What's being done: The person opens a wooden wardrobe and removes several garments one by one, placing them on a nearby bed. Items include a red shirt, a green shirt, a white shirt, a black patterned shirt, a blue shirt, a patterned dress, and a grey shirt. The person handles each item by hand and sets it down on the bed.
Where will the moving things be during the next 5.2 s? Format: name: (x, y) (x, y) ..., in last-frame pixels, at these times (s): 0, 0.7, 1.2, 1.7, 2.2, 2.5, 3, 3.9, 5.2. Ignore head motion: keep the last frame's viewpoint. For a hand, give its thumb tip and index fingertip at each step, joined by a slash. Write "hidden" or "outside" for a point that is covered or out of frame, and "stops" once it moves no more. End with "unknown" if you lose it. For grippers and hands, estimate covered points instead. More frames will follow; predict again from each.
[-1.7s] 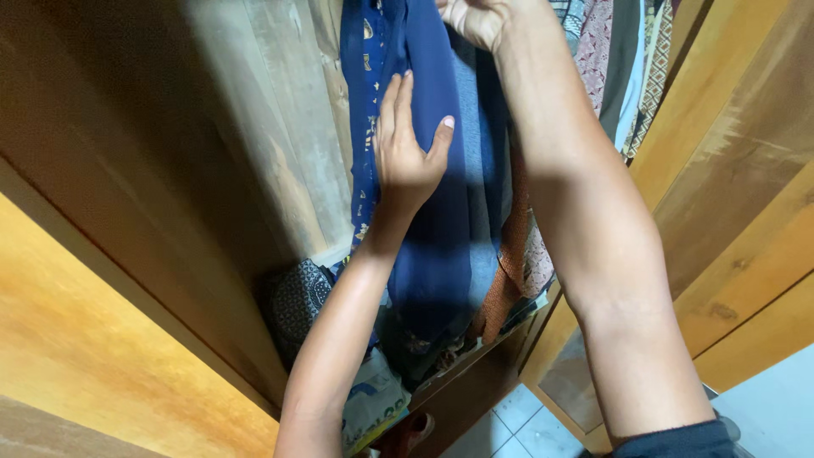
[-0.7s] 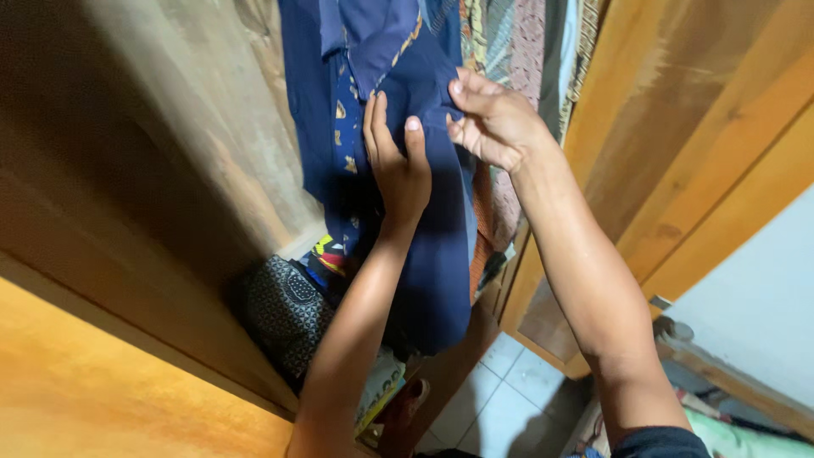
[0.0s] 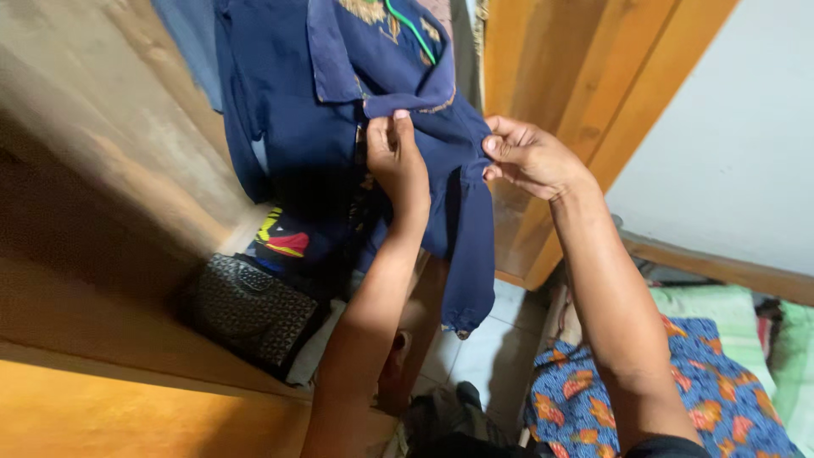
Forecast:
navy collared shirt on green hanger: (356, 159) (455, 221) (509, 265) (540, 317) (643, 398) (697, 405) (702, 407) (679, 415) (678, 426)
left hand: (400, 114)/(402, 109) (538, 208)/(527, 213) (581, 265)/(567, 264) (597, 319)/(582, 305) (691, 387)/(673, 369) (773, 423)/(751, 398) outside/(784, 413) outside/(775, 443) (709, 426)/(705, 381)
right hand: (487, 142)/(475, 138) (590, 258)/(598, 250) (637, 318)/(648, 321) (645, 376)/(653, 380) outside outside outside outside (741, 427)/(763, 428)

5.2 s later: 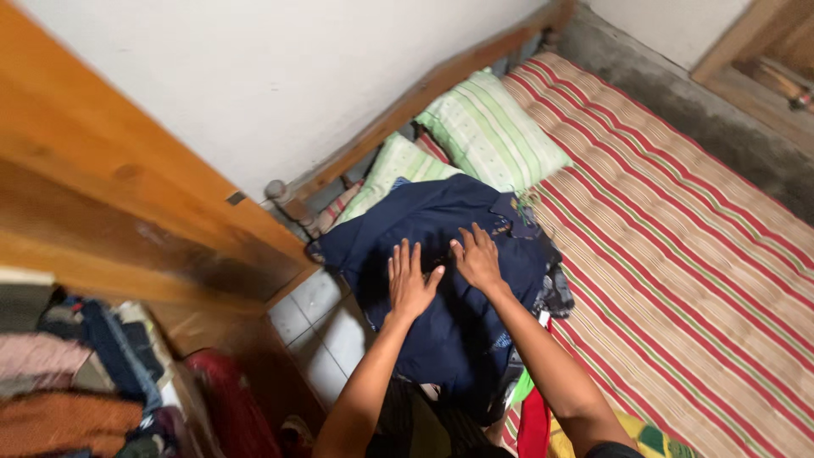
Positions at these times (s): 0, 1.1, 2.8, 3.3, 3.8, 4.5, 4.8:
left hand: (442, 269)/(415, 243) (215, 377)/(163, 375) unknown
right hand: (454, 243)/(462, 228) (207, 359)/(204, 327) unknown

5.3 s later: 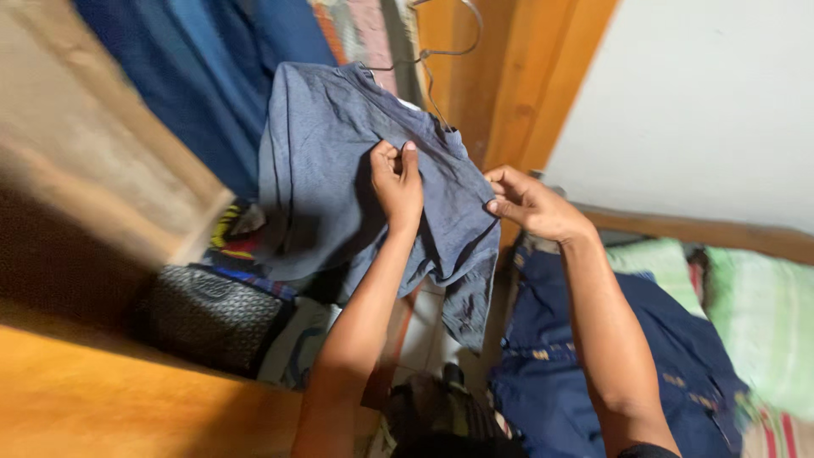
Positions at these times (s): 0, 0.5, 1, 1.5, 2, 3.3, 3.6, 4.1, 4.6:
grey-blue shirt on wire hanger: (369, 191) (415, 226) (453, 254) (523, 292) (596, 333) (612, 360) (608, 364) (599, 354) (599, 354)
left hand: (410, 145)/(398, 142) (478, 201)/(465, 200) (526, 242)/(511, 239) (575, 280)/(559, 276) (650, 313)/(634, 299) (669, 382)/(678, 348) (665, 388)/(674, 354) (667, 388)/(676, 352) (667, 369)/(673, 329)
right hand: (489, 204)/(478, 189) (538, 268)/(533, 253) (571, 319)/(569, 304) (614, 361)/(612, 344) (671, 393)/(674, 377) (732, 435)/(732, 428) (726, 435)/(731, 433) (707, 423)/(714, 425) (683, 369)/(685, 364)

